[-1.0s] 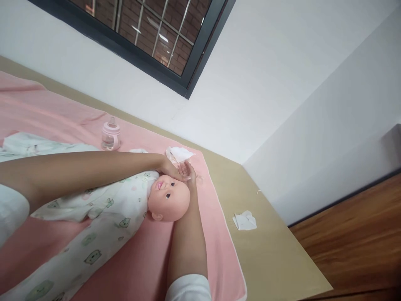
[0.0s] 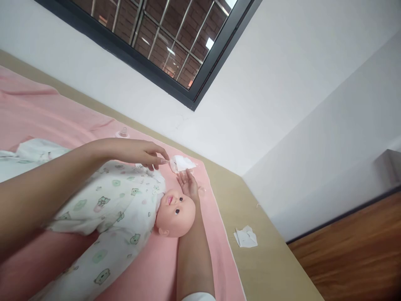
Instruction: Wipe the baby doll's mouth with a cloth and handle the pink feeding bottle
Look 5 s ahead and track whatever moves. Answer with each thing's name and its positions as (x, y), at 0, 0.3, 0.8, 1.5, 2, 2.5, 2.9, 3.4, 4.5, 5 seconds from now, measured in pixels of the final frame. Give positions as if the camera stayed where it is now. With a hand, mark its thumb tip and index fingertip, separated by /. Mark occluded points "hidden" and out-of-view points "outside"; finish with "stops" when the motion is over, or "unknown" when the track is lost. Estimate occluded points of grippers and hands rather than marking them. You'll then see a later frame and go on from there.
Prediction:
white wiping cloth: (184, 163) (184, 163) (184, 171) (167, 181) (169, 172) (167, 163) (163, 186) (162, 200) (164, 195) (164, 195)
left hand: (168, 162)/(167, 162) (162, 160)/(163, 159) (161, 159)/(161, 157) (166, 174)/(179, 160) (166, 172)/(168, 169) (171, 160)/(169, 156) (168, 186)/(163, 186) (166, 199)/(158, 196) (164, 191)/(157, 189) (165, 188)/(159, 189)
right hand: (188, 172)/(187, 170) (188, 172)/(187, 169) (188, 172)/(192, 172) (173, 165)/(160, 165) (180, 161)/(178, 149) (182, 159)/(196, 136) (188, 171)/(191, 163) (182, 184)/(182, 180) stops

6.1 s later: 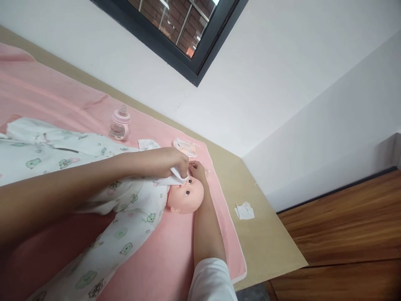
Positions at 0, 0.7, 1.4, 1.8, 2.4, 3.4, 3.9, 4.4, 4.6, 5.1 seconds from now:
left hand: (164, 171)/(176, 182) (166, 174)/(172, 179) (162, 167)/(170, 172) (161, 164)/(173, 173) (169, 176)/(175, 183) (162, 175)/(171, 180) (160, 171)/(172, 177) (164, 168)/(170, 174) (163, 169)/(171, 175) (168, 174)/(175, 181)

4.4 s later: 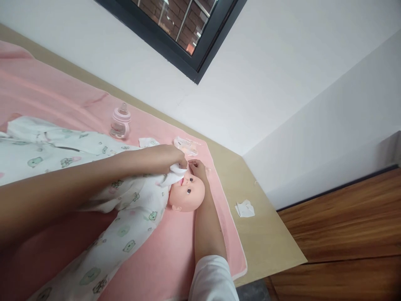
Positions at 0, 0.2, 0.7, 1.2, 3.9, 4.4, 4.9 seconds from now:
white wiping cloth: (175, 173) (176, 172) (175, 175) (176, 177) (173, 142) (175, 149) (171, 150)
left hand: (165, 167)/(171, 172) (165, 167)/(172, 173) (169, 173)/(177, 179) (170, 174)/(172, 180) (167, 138)/(171, 145) (174, 148)/(181, 149) unknown

